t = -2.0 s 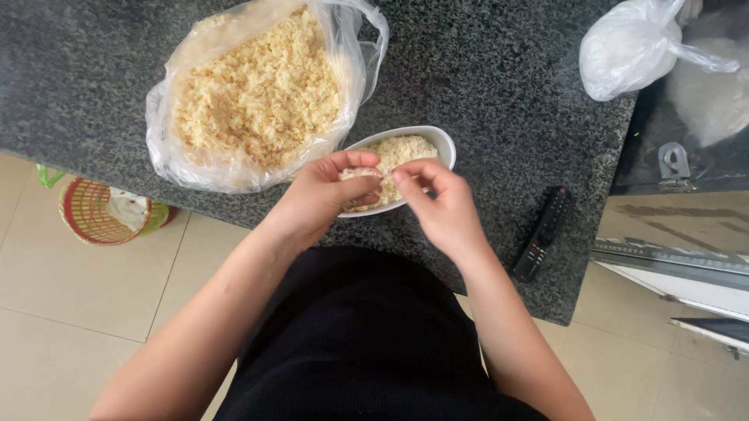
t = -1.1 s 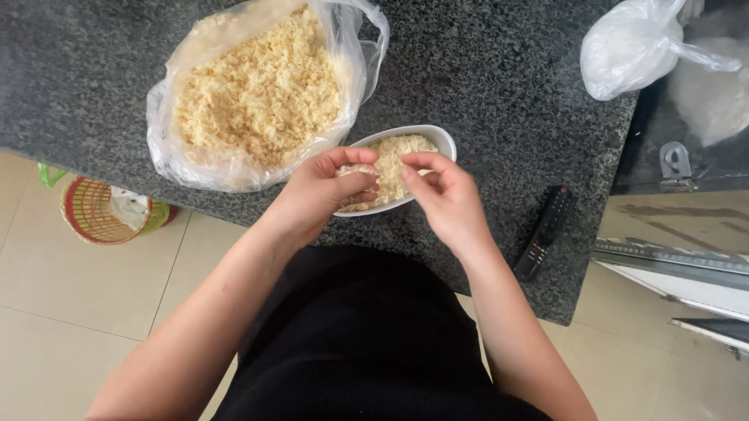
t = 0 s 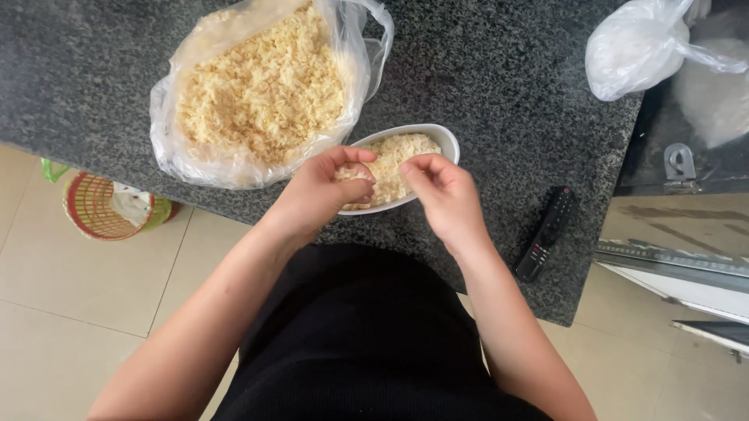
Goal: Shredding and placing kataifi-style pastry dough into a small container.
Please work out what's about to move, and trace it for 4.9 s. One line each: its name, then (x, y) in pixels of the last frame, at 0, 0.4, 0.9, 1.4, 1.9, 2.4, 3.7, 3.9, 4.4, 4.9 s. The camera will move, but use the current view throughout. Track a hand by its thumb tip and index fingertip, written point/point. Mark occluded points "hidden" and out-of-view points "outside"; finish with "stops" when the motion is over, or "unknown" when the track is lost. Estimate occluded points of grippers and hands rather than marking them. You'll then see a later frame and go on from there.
right hand: (407, 168)/(403, 170) (403, 173)/(397, 169) (413, 168)/(412, 167) (389, 183)/(394, 177) (401, 179)/(409, 170) (406, 172)/(411, 171) (389, 186)/(392, 174) (405, 175)/(409, 168) (399, 184)/(395, 178) (398, 183)/(399, 179)

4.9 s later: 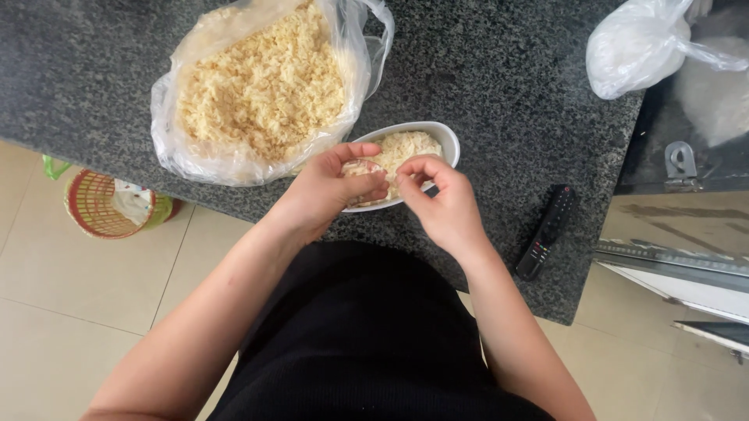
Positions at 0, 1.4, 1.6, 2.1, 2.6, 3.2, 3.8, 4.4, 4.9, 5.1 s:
left hand: (380, 178)/(378, 153) (382, 174)/(384, 158) (378, 175)/(381, 159) (361, 157)/(378, 151) (375, 176)/(380, 158) (376, 172)/(378, 157) (376, 188)/(381, 154) (382, 179)/(383, 160) stops
right hand: (400, 181)/(401, 177) (402, 175)/(398, 169) (391, 183)/(389, 174) (391, 187)/(386, 171) (397, 183)/(401, 176) (389, 186)/(393, 173) (387, 189)/(389, 179) (399, 178)/(403, 172) (417, 166)/(423, 158) (389, 187)/(392, 181)

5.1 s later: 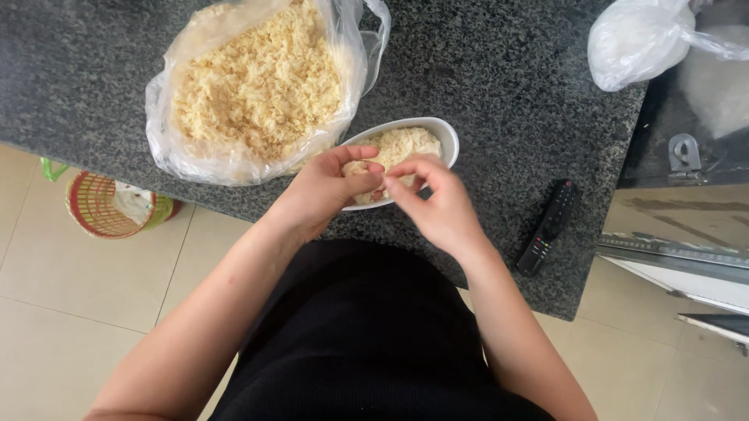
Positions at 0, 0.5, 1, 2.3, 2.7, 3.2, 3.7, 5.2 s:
left hand: (378, 177)/(377, 156) (370, 181)/(374, 151) (372, 184)/(377, 149) (383, 180)/(384, 185) (377, 172)/(381, 182) (387, 183)/(384, 187) (379, 175)/(380, 182) (379, 180)/(377, 184)
right hand: (387, 185)/(390, 178) (406, 169)/(409, 168) (392, 186)/(392, 176) (394, 182)/(399, 179) (407, 173)/(409, 168) (398, 179)/(397, 180) (402, 178)/(402, 177) (392, 182)/(391, 180)

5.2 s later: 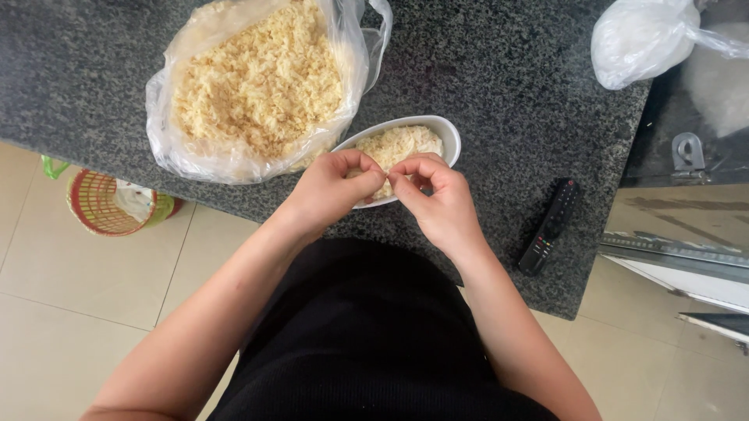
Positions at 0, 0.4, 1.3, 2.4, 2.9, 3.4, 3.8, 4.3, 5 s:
left hand: (380, 178)/(379, 182) (381, 180)/(380, 182) (381, 190)/(372, 182) (369, 155)/(363, 165) (367, 176)/(374, 145) (372, 168)/(373, 146) (375, 174)/(380, 145) (375, 169)/(382, 144) (370, 168)/(385, 152)
right hand: (394, 180)/(393, 178) (391, 183)/(394, 178) (389, 185)/(394, 182) (404, 167)/(403, 167) (380, 190)/(387, 184) (385, 181)/(393, 166) (401, 172)/(408, 170) (408, 167)/(418, 155) (387, 181)/(390, 165)

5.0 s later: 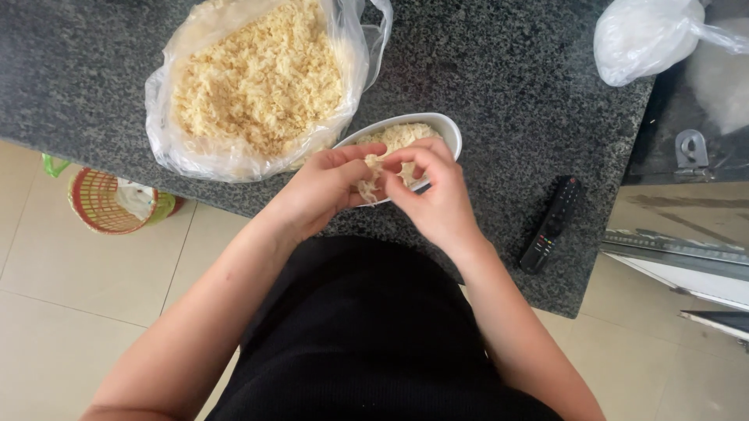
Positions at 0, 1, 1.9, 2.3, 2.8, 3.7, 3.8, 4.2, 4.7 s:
clump of pale shredded pastry: (371, 177) (368, 170) (360, 166) (365, 165) (369, 169) (367, 162) stops
left hand: (369, 166)/(384, 151) (377, 166)/(382, 146) (371, 162)/(372, 144) (375, 166)/(380, 142) (365, 168)/(379, 140) (361, 163)/(377, 135) stops
right hand: (387, 179)/(389, 163) (396, 170)/(401, 165) (403, 168)/(410, 167) (397, 171)/(406, 169) (390, 174)/(398, 169) (400, 170)/(410, 157) (383, 181)/(394, 169) (409, 164)/(416, 158) (403, 166)/(409, 160)

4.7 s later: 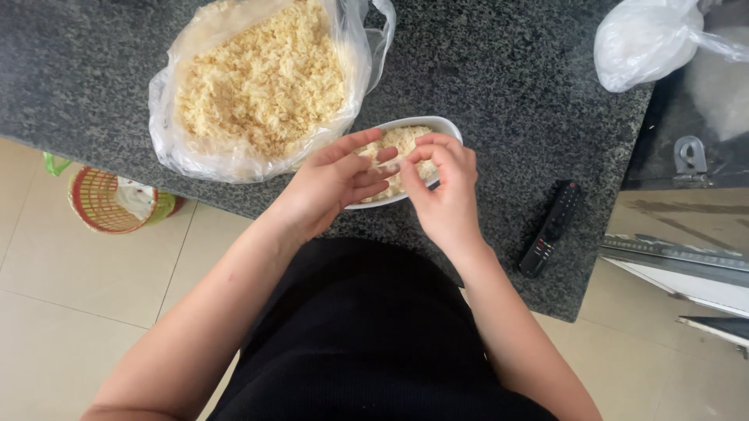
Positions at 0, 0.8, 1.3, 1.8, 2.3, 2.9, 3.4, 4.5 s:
clump of pale shredded pastry: (371, 161) (373, 160) (376, 160) (377, 182) (369, 174) (365, 177) (361, 169) (366, 171)
left hand: (364, 156)/(381, 135) (366, 158)/(384, 135) (363, 157)/(380, 132) (384, 166)/(395, 175) (384, 171)/(384, 175) (386, 177)/(382, 169) (381, 170)/(377, 164) (385, 176)/(383, 173)
right hand: (405, 167)/(411, 162) (411, 168)/(417, 163) (402, 173)/(408, 168) (401, 174)/(404, 168) (394, 180)/(400, 175) (397, 176)/(401, 170) (415, 170)/(418, 164) (399, 170)/(402, 169)

